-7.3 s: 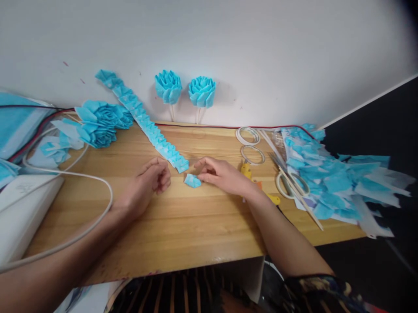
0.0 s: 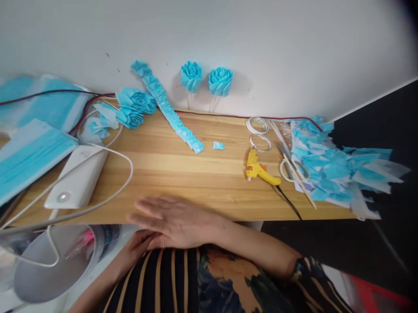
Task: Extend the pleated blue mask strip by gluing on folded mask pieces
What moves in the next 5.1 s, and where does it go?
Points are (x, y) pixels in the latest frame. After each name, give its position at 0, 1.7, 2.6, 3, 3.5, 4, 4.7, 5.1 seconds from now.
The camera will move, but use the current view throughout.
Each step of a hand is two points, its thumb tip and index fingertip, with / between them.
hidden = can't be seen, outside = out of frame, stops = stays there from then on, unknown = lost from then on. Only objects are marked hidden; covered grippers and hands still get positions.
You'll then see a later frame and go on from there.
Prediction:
yellow hot glue gun: (257, 170) (257, 170) (257, 170) (257, 170) (257, 170) (256, 166) (242, 161) (226, 160)
left hand: (163, 234)/(170, 231) (121, 264)/(118, 266) (198, 168)/(195, 176) (208, 179)/(197, 181) (213, 170)/(203, 178) (189, 156)/(192, 154) stops
right hand: (150, 241)/(134, 209) (169, 190)/(173, 208) (201, 167)/(201, 185) (201, 180)/(206, 187) (220, 168)/(219, 185) (263, 175)/(262, 158) (238, 161)/(232, 150) (221, 162)/(218, 148)

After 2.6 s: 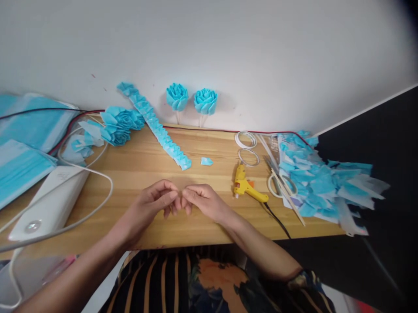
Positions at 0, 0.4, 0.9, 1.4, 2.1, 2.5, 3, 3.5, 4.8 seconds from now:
yellow hot glue gun: (244, 186) (244, 186) (244, 186) (243, 183) (228, 178) (212, 176) (209, 175) (209, 176) (214, 172)
left hand: (178, 191)/(177, 200) (190, 202)/(180, 203) (194, 194)/(185, 200) (174, 174)/(179, 171) (171, 172)/(178, 168) (172, 173)/(179, 169) (172, 173)/(180, 171) (173, 171)/(179, 174) (171, 173)/(179, 167)
right hand: (181, 191)/(182, 208) (185, 201)/(191, 208) (202, 191)/(201, 208) (250, 193)/(248, 175) (222, 180)/(219, 167) (206, 181)/(205, 165) (204, 181)/(203, 165) (202, 182)/(203, 166) (206, 178)/(208, 164)

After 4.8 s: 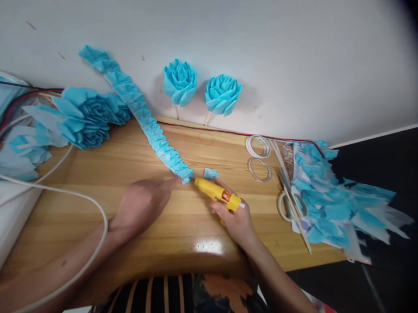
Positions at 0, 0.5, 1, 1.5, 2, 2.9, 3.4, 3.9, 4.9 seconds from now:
small folded blue mask piece: (211, 173) (211, 173) (211, 173) (211, 173) (211, 176) (190, 182) stops
yellow hot glue gun: (220, 195) (220, 195) (228, 213) (264, 212) (268, 207) stops
right hand: (210, 202)/(211, 178) (209, 201)/(212, 177) (218, 210)/(228, 180) (259, 191)/(249, 183) (217, 173)/(215, 176) (196, 177)/(196, 179) (196, 177)/(196, 179) (199, 182)/(186, 176) (200, 182)/(190, 177)

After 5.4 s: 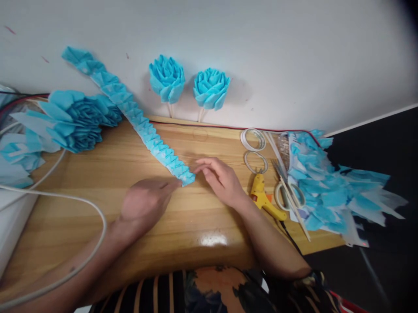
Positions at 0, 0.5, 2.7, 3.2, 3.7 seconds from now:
right hand: (203, 171)/(193, 166) (202, 172)/(193, 164) (192, 175)/(181, 163) (193, 175)/(182, 162) (196, 172)/(185, 160)

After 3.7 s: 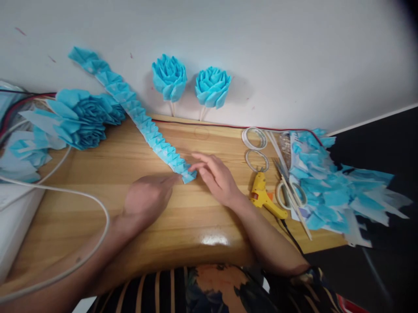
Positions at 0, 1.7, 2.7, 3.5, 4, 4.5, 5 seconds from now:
left hand: (167, 184)/(178, 179) (170, 187)/(181, 183) (172, 183)/(168, 190) (162, 188)/(148, 201) unknown
right hand: (197, 170)/(187, 157) (209, 164)/(199, 156) (204, 174)/(195, 179) (218, 161)/(210, 148) (212, 162)/(205, 152) (206, 164)/(195, 154) (188, 160)/(183, 161)

